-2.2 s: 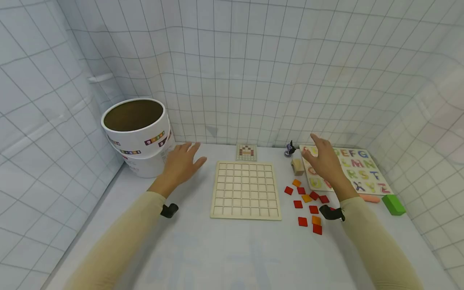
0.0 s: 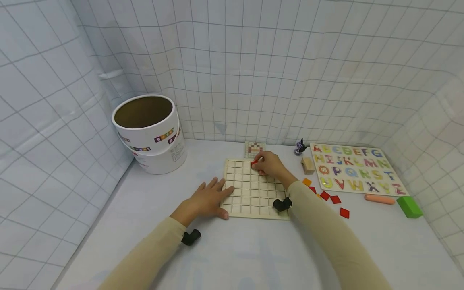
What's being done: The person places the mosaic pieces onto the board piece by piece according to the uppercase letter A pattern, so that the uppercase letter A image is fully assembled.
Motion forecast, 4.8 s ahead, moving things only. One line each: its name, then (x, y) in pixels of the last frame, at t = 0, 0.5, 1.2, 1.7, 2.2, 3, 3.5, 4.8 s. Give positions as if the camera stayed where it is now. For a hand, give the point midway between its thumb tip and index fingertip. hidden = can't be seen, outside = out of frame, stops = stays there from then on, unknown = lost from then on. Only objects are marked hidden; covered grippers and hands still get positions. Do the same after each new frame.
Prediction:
red square mosaic tile: (344, 213) (344, 213) (344, 213) (344, 212) (346, 206) (265, 161) (247, 169) (247, 170)
right hand: (245, 163) (247, 162) (324, 181) (334, 210) (333, 204) (258, 160) (239, 169) (328, 191)

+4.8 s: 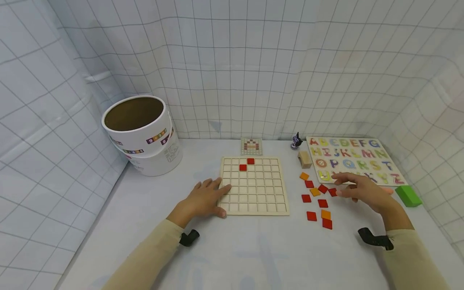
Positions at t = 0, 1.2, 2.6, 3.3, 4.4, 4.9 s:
red square mosaic tile: (333, 192) (336, 194) (234, 174) stops
red square mosaic tile: (323, 188) (323, 188) (323, 188) hidden (324, 191) (329, 181)
right hand: (325, 185) (328, 192) (228, 176) (282, 173) (313, 191) (320, 180)

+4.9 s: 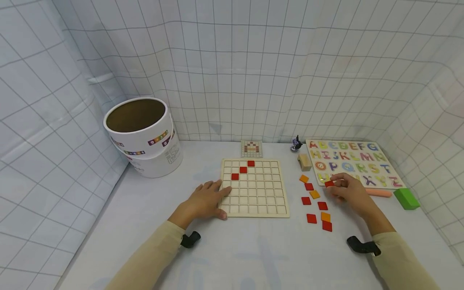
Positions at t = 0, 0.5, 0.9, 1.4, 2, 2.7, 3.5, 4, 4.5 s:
red square mosaic tile: (329, 184) (299, 170) (246, 178) (235, 183) stops
red square mosaic tile: (309, 187) (309, 187) (309, 187) (309, 187) (309, 187) (309, 186) (305, 181) (264, 177) (234, 191)
right hand: (320, 183) (292, 169) (240, 178) (228, 184) (268, 176) (301, 186) (297, 179) (257, 177) (228, 192)

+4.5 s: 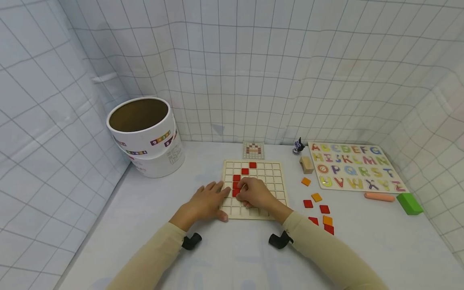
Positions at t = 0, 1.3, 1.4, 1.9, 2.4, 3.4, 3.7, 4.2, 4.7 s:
red square mosaic tile: (308, 204) (308, 204) (308, 203) (311, 202) (307, 180) (261, 171) stops
right hand: (230, 194) (302, 203) (303, 203) (306, 202) (297, 178) (253, 171) (259, 166) (307, 178) (314, 204)

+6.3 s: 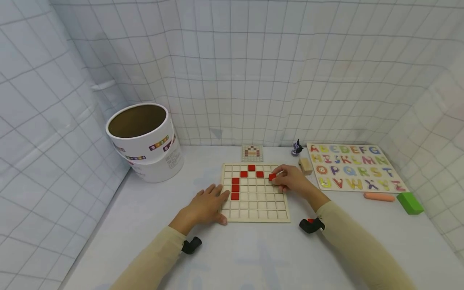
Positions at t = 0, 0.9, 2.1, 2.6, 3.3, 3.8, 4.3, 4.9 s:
red square mosaic tile: (311, 221) (311, 221) (313, 224) (317, 210) (271, 186) stops
right hand: (265, 177) (284, 172) (303, 225) (304, 210) (265, 186) (263, 188) (295, 198) (316, 231)

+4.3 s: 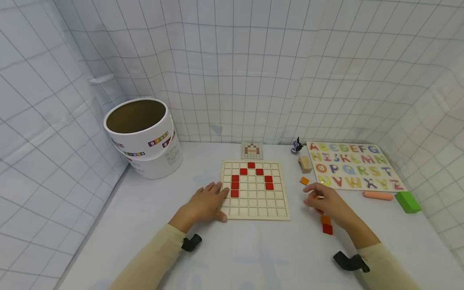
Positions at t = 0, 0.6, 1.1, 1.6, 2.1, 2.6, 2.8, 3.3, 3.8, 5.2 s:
red square mosaic tile: (328, 230) (325, 231) (325, 235) (322, 209) (281, 191) (270, 193) (270, 193) (270, 195) (270, 195) hidden
orange square mosaic tile: (304, 181) (304, 181) (304, 181) (304, 181) (304, 181) (304, 181) (304, 181) (304, 181) (303, 182) (245, 185)
right hand: (295, 196) (315, 229) (314, 235) (310, 209) (273, 191) (264, 194) (263, 194) (299, 172) (295, 179) (238, 184)

